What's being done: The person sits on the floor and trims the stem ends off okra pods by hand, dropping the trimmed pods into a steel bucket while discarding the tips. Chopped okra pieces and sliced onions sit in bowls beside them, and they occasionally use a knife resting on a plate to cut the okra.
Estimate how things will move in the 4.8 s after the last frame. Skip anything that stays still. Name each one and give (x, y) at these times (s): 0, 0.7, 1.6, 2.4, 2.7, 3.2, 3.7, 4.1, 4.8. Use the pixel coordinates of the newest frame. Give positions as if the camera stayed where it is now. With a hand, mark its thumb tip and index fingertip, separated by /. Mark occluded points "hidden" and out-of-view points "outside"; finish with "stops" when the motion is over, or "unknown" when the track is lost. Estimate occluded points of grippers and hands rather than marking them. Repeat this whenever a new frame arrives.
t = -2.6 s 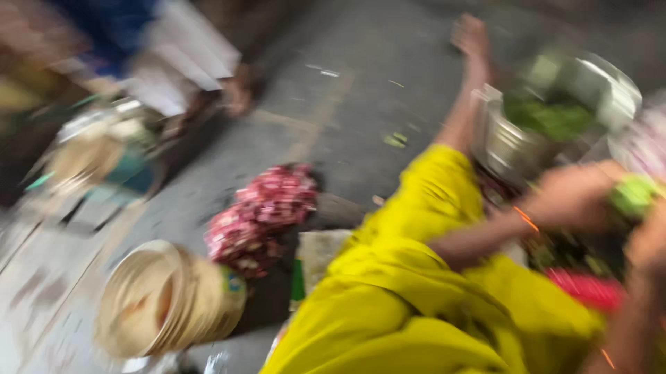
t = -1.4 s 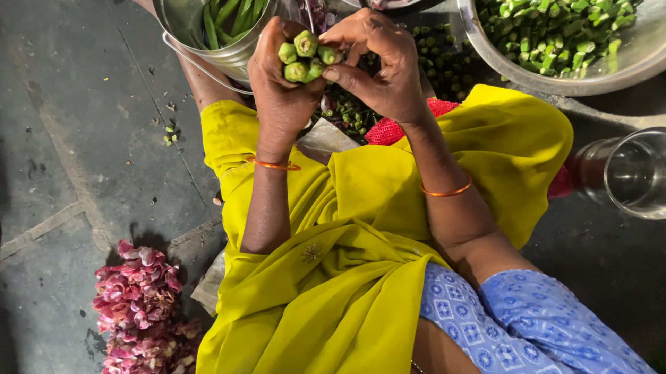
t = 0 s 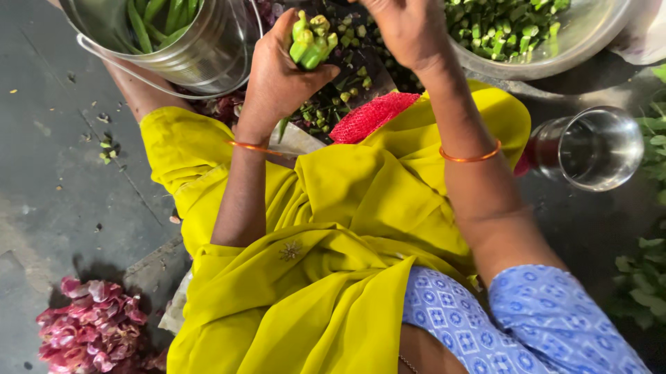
bunch of green okra pods: (309, 44) (335, 37) outside outside outside (299, 15) (272, 32) (302, 25) outside
left hand: (338, 70)/(314, 17) (352, 64)/(337, 9) outside outside (294, 0)/outside (306, 36)/(297, 15) (296, 40)/(275, 2) (316, 38)/outside outside

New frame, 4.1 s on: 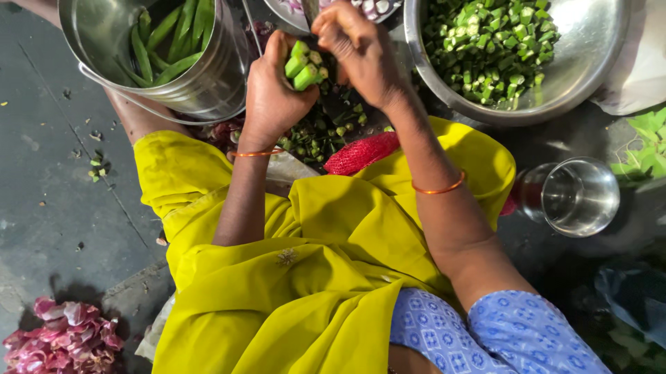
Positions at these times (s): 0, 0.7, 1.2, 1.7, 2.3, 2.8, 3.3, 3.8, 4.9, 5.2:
bunch of green okra pods: (303, 66) (314, 15) (307, 31) (313, 43) (322, 16) (315, 48) (309, 25) (284, 25) (288, 20) (283, 13)
left hand: (316, 79)/(296, 43) (295, 30)/(290, 18) (302, 49)/(295, 37) (312, 56)/(311, 35) (309, 26)/(309, 12) (314, 50)/(308, 39) (303, 36)/(298, 25) (318, 32)/(307, 14) (319, 12)/(306, 8) (316, 4)/outside
right hand: (325, 30)/(321, 35) outside outside outside outside outside (346, 1)/(340, 10) (335, 13)/(335, 8) (331, 20)/(327, 12) (334, 8)/(332, 2)

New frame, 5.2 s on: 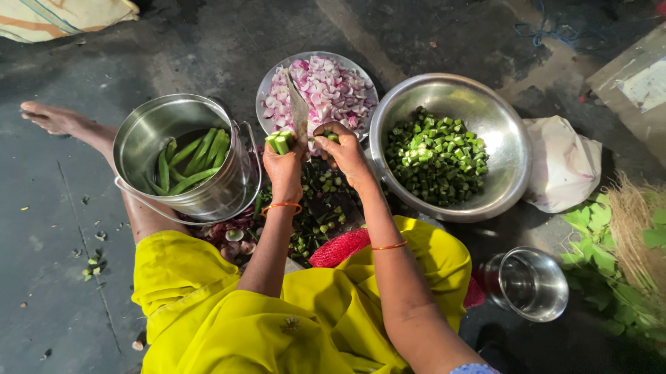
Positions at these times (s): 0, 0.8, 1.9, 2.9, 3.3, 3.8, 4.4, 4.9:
bunch of green okra pods: (280, 142) (279, 176) (310, 149) (302, 159) (295, 159) (311, 146) (311, 147) (307, 159)
left hand: (304, 137)/(292, 133) (297, 175)/(290, 171) (296, 158)/(295, 151) (292, 169)/(291, 164) (299, 161)/(298, 149) (297, 150)/(300, 143) (300, 150)/(302, 147) (301, 166)/(298, 163)
right hand: (318, 139)/(316, 135) (412, 119)/(419, 114) (324, 123)/(322, 125) (313, 134)/(309, 128) (346, 107)/(338, 118) (351, 111)/(342, 117) (321, 124)/(318, 123) (314, 139)/(310, 134)

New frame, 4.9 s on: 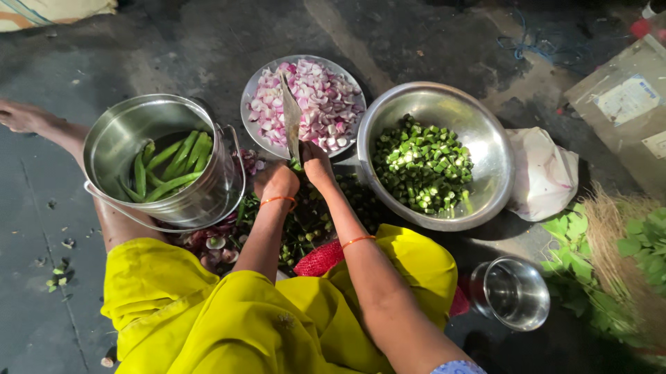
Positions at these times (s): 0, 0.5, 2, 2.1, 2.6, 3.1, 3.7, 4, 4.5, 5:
bunch of green okra pods: (293, 164) (286, 167) (285, 170) (280, 171) (295, 181) (291, 166) (293, 170) (291, 159) (288, 151) (290, 157)
left hand: (287, 171)/(284, 168) (291, 170)/(289, 158) (282, 176)/(279, 172) (288, 175)/(285, 167) (311, 183)/(300, 151) (308, 175)/(286, 151) (300, 182)/(287, 158) (292, 159)/(290, 148) (288, 150)/(287, 143) (286, 149)/(283, 147)
right hand: (300, 144)/(296, 138) (337, 119)/(332, 126) (302, 145)/(297, 148) (317, 135)/(311, 143) (346, 122)/(342, 134) (286, 162)/(295, 163) (313, 144)/(309, 150) (312, 137)/(309, 137) (308, 129)/(305, 126) (301, 135)/(298, 127)

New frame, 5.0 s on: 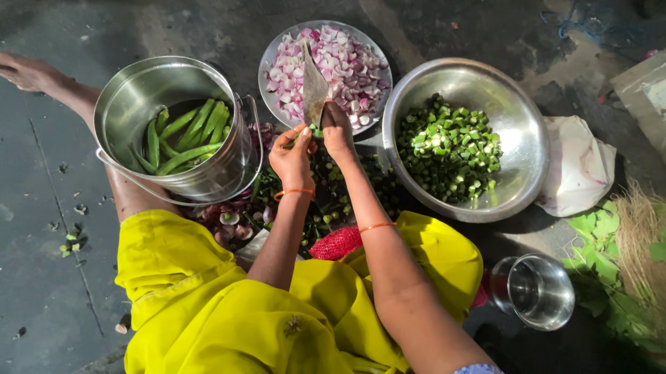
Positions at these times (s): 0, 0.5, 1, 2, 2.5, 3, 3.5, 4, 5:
bunch of green okra pods: (310, 133) (302, 124) (303, 173) (290, 192) (290, 187) (284, 191) (277, 191) (271, 198) (289, 188)
left hand: (307, 125)/(304, 122) (302, 122)/(298, 121) (293, 168)/(298, 162) (296, 185)/(293, 185) (293, 186)/(290, 186) (288, 192)/(281, 190) (283, 187)/(278, 192) (259, 186)/(265, 190) (285, 185)/(283, 179)
right hand: (323, 110)/(320, 101) (321, 105)/(314, 99) (429, 104)/(431, 118) (316, 174)/(314, 169) (301, 184)/(299, 181) (293, 193)/(290, 186) (286, 194)/(283, 189) (275, 189)/(271, 186) (327, 164)/(324, 151)

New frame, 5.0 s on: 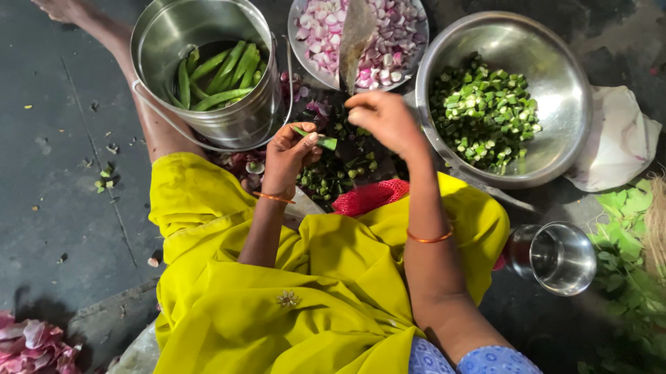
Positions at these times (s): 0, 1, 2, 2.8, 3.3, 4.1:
bunch of green okra pods: (317, 139) (348, 68) (349, 74) hidden hidden hidden
left hand: (313, 136)/(311, 130) (346, 66)/(347, 60) (344, 70)/(345, 69) (300, 160)/(291, 144) (252, 187)/(252, 182) (274, 196)/(268, 187)
right hand: (359, 116)/(356, 103) (369, 65)/(365, 57) (359, 70)/(358, 68) (459, 65)/(462, 56) (352, 120)/(350, 114) (321, 174)/(311, 167)

